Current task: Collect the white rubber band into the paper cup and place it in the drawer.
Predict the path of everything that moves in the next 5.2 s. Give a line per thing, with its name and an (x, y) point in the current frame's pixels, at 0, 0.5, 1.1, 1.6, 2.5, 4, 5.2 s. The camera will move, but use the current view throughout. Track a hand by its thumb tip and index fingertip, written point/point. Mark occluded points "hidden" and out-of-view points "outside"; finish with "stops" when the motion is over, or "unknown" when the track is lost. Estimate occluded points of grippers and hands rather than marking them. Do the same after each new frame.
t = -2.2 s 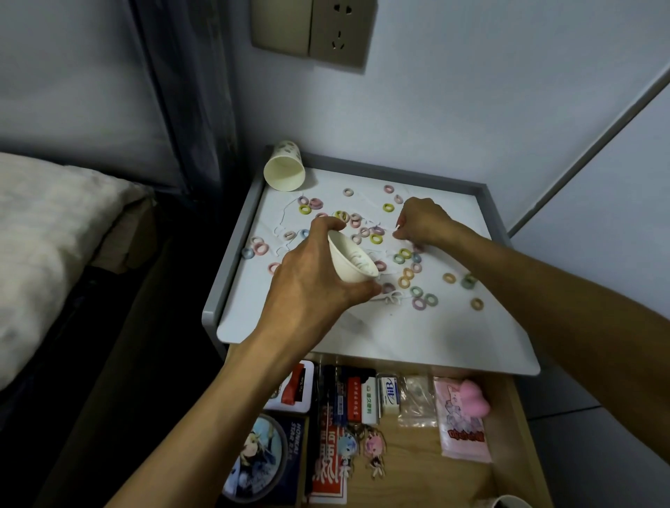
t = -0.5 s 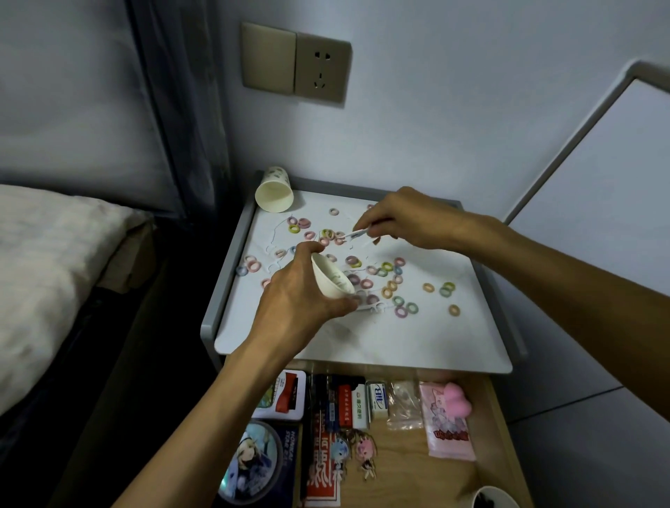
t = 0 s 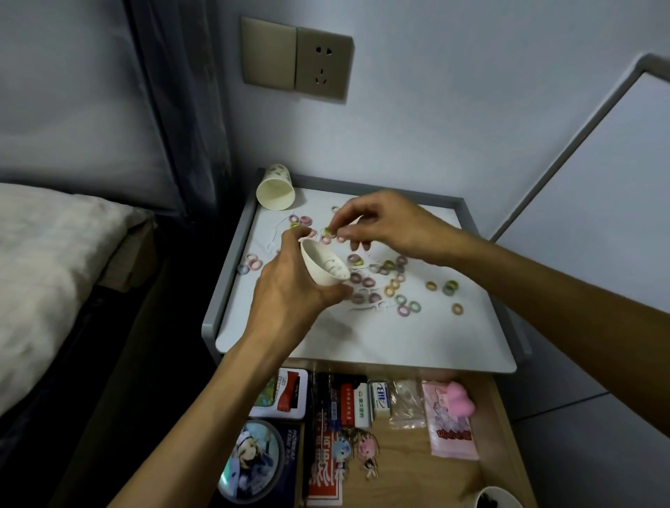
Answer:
white paper cup with floss picks: (325, 264) (294, 246) (291, 243) (287, 238) (286, 237) (291, 242) (300, 247)
left hand: (354, 288)/(313, 226) (329, 268)/(290, 215) (323, 266)/(284, 212) (320, 256)/(278, 205) (321, 254)/(277, 204) (322, 262)/(283, 211) (334, 268)/(293, 217)
right hand: (345, 231)/(335, 229) (358, 251)/(370, 245) (367, 223)/(368, 228) (343, 242)/(351, 240) (362, 213)/(367, 203) (364, 208)/(362, 202) (370, 277)/(365, 264)

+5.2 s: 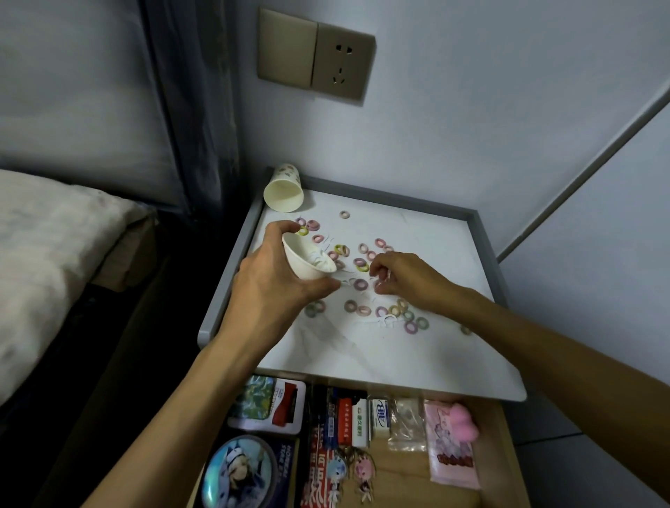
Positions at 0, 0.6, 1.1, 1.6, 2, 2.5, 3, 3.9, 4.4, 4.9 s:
white paper cup with floss picks: (308, 258) (308, 257) (310, 257) (312, 258) (314, 259) (313, 259) (312, 260) (332, 266) stops
white floss pick: (361, 275) (362, 278) (384, 264) (394, 253) (388, 296) (376, 296) (362, 274) hidden hidden hidden
left hand: (343, 282)/(303, 225) (343, 282)/(303, 224) (345, 282)/(305, 224) (346, 281)/(306, 223) (349, 283)/(308, 224) (348, 284)/(307, 225) (347, 284)/(307, 225) (366, 295)/(328, 230) stops
right hand: (377, 289)/(373, 274) (380, 277)/(379, 272) (381, 247)/(379, 243) (388, 250)/(389, 252) (379, 297)/(378, 290) (381, 299)/(382, 288) (378, 270)/(380, 270) (389, 301)/(382, 294) (373, 310)/(376, 308) (395, 319)/(396, 316)

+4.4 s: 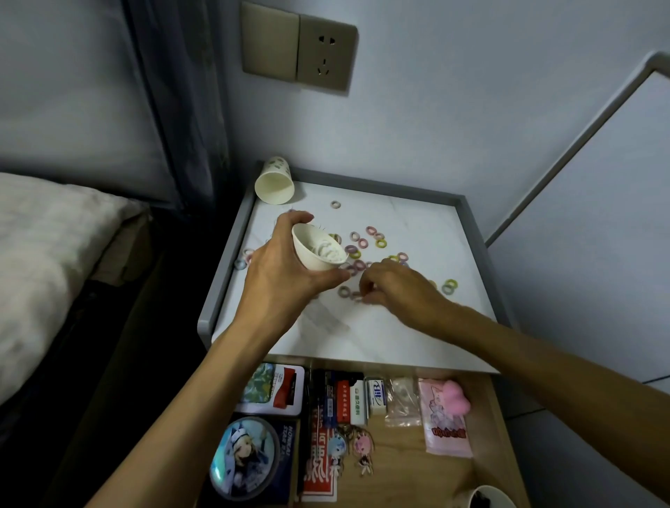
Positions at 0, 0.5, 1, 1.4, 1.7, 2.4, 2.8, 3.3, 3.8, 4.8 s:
white paper cup with floss picks: (318, 247) (319, 248) (316, 249) (316, 248) (316, 249) (317, 254) (306, 246) (236, 222) (249, 226) (260, 226)
small bunch of white floss picks: (376, 302) (376, 300) (375, 299) (385, 266) (389, 260) (351, 230) (317, 226) hidden hidden hidden
white floss pick: hidden hidden hidden hidden hidden hidden hidden (318, 265) (310, 264) (331, 257)
left hand: (355, 272)/(314, 216) (353, 273)/(313, 216) (351, 271)/(310, 215) (352, 271)/(310, 216) (351, 271)/(310, 216) (348, 278)/(311, 220) (336, 270)/(296, 213) (280, 239)/(229, 196) (290, 246)/(240, 196) (300, 244)/(252, 197)
right hand: (366, 294)/(368, 292) (387, 302)/(388, 299) (378, 300)/(382, 295) (379, 263)/(375, 252) (383, 257)/(382, 253) (354, 234)/(344, 229) (322, 214)/(311, 209) (324, 275)/(331, 254) (314, 271)/(321, 253) (332, 268)/(329, 263)

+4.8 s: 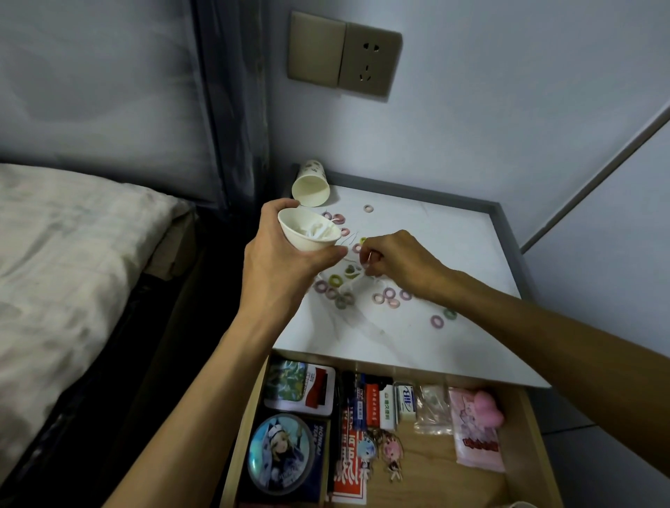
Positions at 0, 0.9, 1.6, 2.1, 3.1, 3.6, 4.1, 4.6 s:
white paper cup with floss picks: (309, 228) (313, 230) (299, 231) (309, 244) (271, 219) stops
white floss pick: (366, 261) (365, 270) (374, 251) (314, 236) hidden hidden hidden hidden
white floss pick: hidden hidden hidden hidden (346, 243) (349, 248) (332, 256) (339, 254)
left hand: (347, 248)/(301, 200) (351, 246)/(305, 200) (339, 250)/(294, 204) (343, 265)/(307, 211) (309, 237)/(261, 195) stops
right hand: (368, 272)/(364, 266) (367, 276)/(379, 282) (384, 252)/(385, 253) (310, 244)/(296, 236) (351, 242)/(344, 239) (361, 243)/(365, 243) (337, 265)/(339, 256) (349, 253)/(355, 252)

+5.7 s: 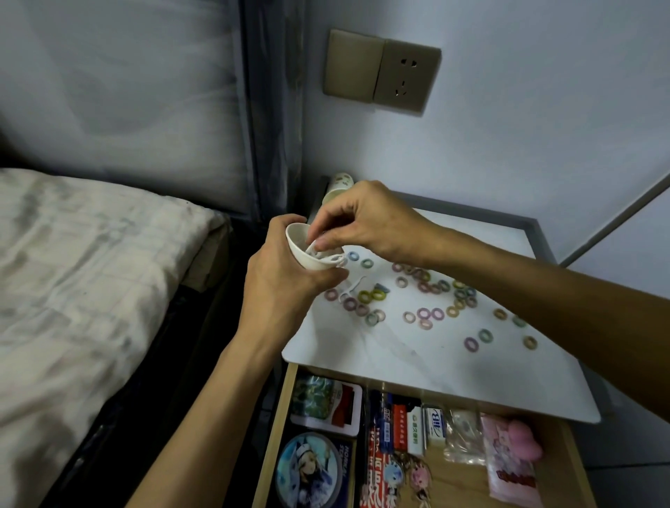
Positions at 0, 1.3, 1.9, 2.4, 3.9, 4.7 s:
white paper cup with floss picks: (311, 249) (265, 233) (275, 231) (278, 232) (283, 233) (300, 245)
white floss pick: hidden (330, 253) (364, 231) (343, 257) hidden hidden
white floss pick: (351, 289) (351, 289) (351, 289) (351, 289) (338, 298) (306, 231)
left hand: (346, 271)/(311, 225) (307, 249)/(258, 207) (318, 247)/(265, 206) (319, 248)/(266, 207) (323, 250)/(272, 208) (336, 267)/(296, 222)
right hand: (316, 244)/(308, 238) (346, 252)/(345, 251) (351, 215)/(352, 215) (356, 263)/(349, 254) (351, 291)/(352, 290) (310, 230)/(297, 225)

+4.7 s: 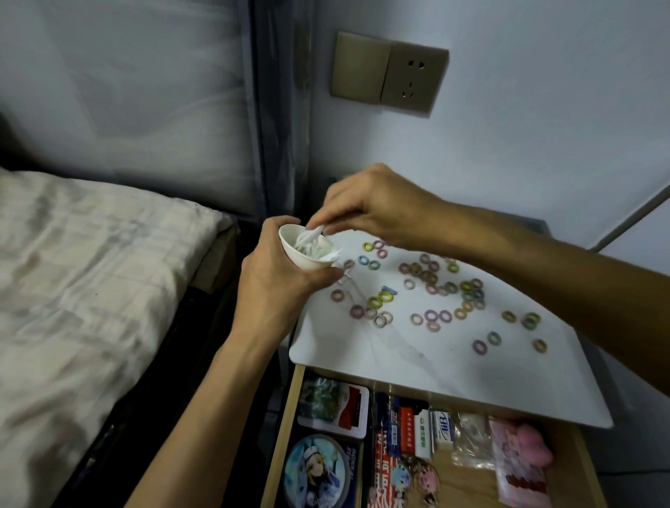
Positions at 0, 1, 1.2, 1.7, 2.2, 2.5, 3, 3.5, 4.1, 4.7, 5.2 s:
white paper cup with floss picks: (308, 247) (290, 238) (281, 235) (287, 234) (292, 232) (296, 231) (329, 254) (358, 268) (445, 329) (511, 470) (505, 505)
white floss pick: (344, 277) (344, 277) (345, 276) hidden hidden hidden (373, 209) hidden hidden hidden hidden
left hand: (344, 269)/(304, 224) (328, 256)/(280, 214) (321, 250)/(270, 210) (326, 249)/(275, 210) (330, 247)/(281, 209) (333, 246)/(285, 208) (361, 278)/(324, 230) (396, 292)/(368, 237) (489, 381)/(445, 295) outside/(518, 435) (489, 491)/(493, 483)
right hand: (318, 231)/(305, 227) (345, 242)/(338, 235) (351, 278)/(345, 268) (363, 260)/(368, 262) (401, 212)/(400, 216) (362, 231)/(362, 235) (381, 206)/(377, 207) (362, 266)/(348, 263) (472, 345)/(472, 335) (551, 452)/(535, 439) (517, 479)/(500, 460)

